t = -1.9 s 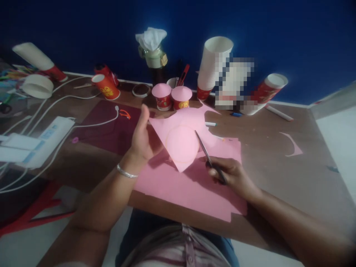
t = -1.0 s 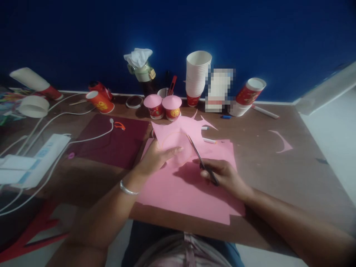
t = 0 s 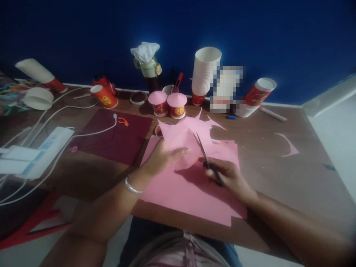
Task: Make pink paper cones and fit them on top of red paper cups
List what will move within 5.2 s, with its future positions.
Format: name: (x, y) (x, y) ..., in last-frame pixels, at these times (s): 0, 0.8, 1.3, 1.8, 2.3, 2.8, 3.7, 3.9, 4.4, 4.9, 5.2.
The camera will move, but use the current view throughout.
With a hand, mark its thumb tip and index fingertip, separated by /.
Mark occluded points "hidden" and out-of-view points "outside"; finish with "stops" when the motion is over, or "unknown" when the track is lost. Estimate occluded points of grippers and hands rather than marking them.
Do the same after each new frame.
pink paper sheet with circular cutouts: (190, 130) (190, 132) (192, 132) (194, 133) (196, 135) (198, 137) (201, 142) (202, 142) (204, 142) (201, 143) (201, 143)
pink paper circle: (185, 149) (183, 150) (182, 149) (180, 148) (180, 147) (181, 150) (177, 148) (177, 148) (178, 149) (176, 151) (176, 152)
left hand: (193, 148)/(191, 131) (191, 149)/(190, 129) (188, 149)/(188, 131) (185, 149)/(185, 128) (182, 147)/(181, 134) (186, 151)/(187, 136) (182, 144)/(182, 134) (182, 146)/(182, 136) (183, 147)/(183, 138) (182, 149)/(183, 136) (183, 149)/(181, 140)
right hand: (202, 171)/(194, 163) (203, 172)/(194, 163) (203, 173)/(194, 164) (201, 174)/(193, 165) (202, 173)/(194, 165) (200, 175)/(193, 167) (199, 176)/(192, 166) (199, 176)/(192, 164) (200, 174)/(193, 165) (199, 177)/(191, 166) (199, 178)/(191, 167)

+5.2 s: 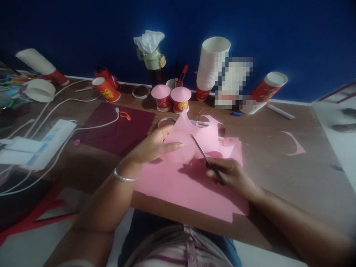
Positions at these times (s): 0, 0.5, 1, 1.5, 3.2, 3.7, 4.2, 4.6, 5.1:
left hand: (187, 144)/(185, 135) (186, 149)/(188, 137) (186, 146)/(187, 133) (185, 144)/(187, 129) (188, 140)/(177, 147) (188, 141)/(174, 148) (187, 143)/(175, 148) (187, 143)/(177, 145) (184, 142)/(174, 145)
right hand: (202, 174)/(194, 163) (202, 174)/(200, 173) (202, 175)/(202, 173) (203, 174)/(207, 175) (201, 175)/(197, 170) (201, 174)/(196, 170) (202, 174)/(197, 172) (202, 174)/(202, 175) (203, 175)/(199, 174)

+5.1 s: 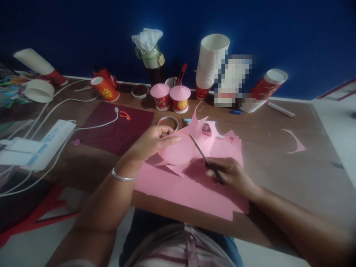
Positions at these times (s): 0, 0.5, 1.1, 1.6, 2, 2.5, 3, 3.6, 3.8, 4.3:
pink paper sheet with circular cutouts: (205, 143) (205, 142) (208, 142) (210, 141) (211, 141) (212, 142) (213, 142) stops
pink paper circle: (177, 148) (176, 145) (179, 142) (182, 137) (184, 140) (182, 140) (182, 138) (181, 139) (182, 140) (182, 141)
left hand: (183, 141)/(173, 144) (182, 134)/(173, 138) (179, 126)/(174, 127) (186, 132)/(183, 124) (190, 136)/(187, 129) (188, 135)/(187, 130) (186, 133)/(183, 127) (186, 134)/(184, 128) (186, 136)/(184, 128) (187, 138)/(185, 132)
right hand: (202, 173)/(199, 173) (203, 173)/(195, 163) (204, 170)/(196, 161) (204, 169)/(197, 156) stops

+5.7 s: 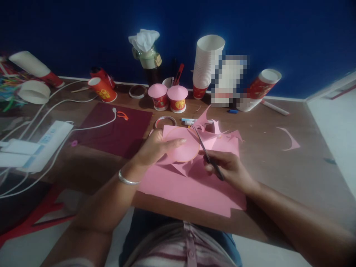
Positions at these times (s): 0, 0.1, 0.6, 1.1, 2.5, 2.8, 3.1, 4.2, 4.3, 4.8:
black-handled scissors: (207, 154) (207, 154) (207, 153) (207, 154) (207, 157) (207, 157) (207, 157) (204, 148) (199, 147) (197, 137)
pink paper sheet with circular cutouts: (211, 141) (211, 141) (213, 142) (213, 141) (211, 142) (211, 142) (203, 142) stops
pink paper circle: (183, 145) (183, 145) (183, 145) (183, 145) (179, 143) (179, 143) (178, 141) hidden hidden (163, 123)
right hand: (201, 167)/(193, 155) (200, 167)/(193, 156) (201, 166)/(194, 158) (202, 166)/(194, 156) (202, 169)/(194, 158) (202, 169)/(194, 157) (202, 170)/(194, 159) (213, 148)/(202, 141) (209, 147)/(199, 141) (207, 139)/(198, 133)

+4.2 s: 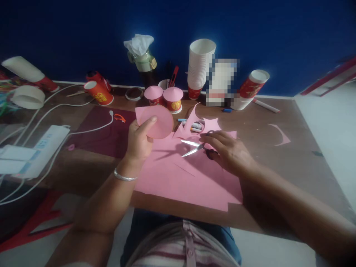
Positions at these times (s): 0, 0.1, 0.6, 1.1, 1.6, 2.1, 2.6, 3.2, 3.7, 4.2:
black-handled scissors: (200, 147) (195, 146) (193, 136) (188, 145) (299, 113) (274, 114) (268, 122) (197, 137) (197, 150) (197, 147)
pink paper sheet with circular cutouts: (199, 141) (199, 141) (199, 143) (206, 139) (283, 130) (273, 143) (271, 140) stops
pink paper circle: hidden hidden (160, 124) (161, 124) (164, 126) (167, 127) (172, 132) (178, 138) (176, 136) (177, 139)
right hand: (209, 146)/(198, 140) (205, 145)/(195, 140) (203, 138)/(194, 133) (198, 140)/(191, 137) (304, 129)/(287, 116) (275, 127)/(271, 121) (250, 127)/(261, 120) (189, 145)/(193, 136) (191, 158)/(189, 148) (190, 157)/(192, 156)

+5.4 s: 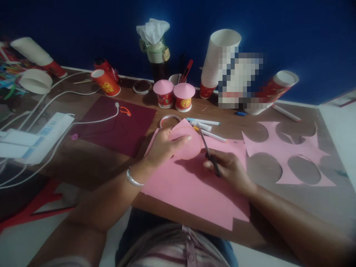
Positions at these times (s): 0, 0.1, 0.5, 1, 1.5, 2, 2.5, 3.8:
black-handled scissors: (208, 151) (213, 149) (219, 145) (214, 149) (209, 153) stops
pink paper circle: (185, 141) (185, 141) (193, 153) (187, 138) (187, 141) (189, 143) (189, 143) (186, 139)
left hand: (191, 136)/(188, 134) (191, 136)/(187, 133) (203, 150)/(202, 147) (192, 136)/(188, 136) (193, 140)/(190, 138) (195, 142)/(189, 146) (195, 141)/(190, 142) (192, 138)/(189, 134)
right hand: (201, 162)/(200, 158) (206, 157)/(202, 151) (203, 157)/(210, 146) (204, 159)/(202, 148) (200, 165)/(200, 158) (200, 165)/(208, 166) (201, 162)/(207, 165) (202, 163)/(199, 160)

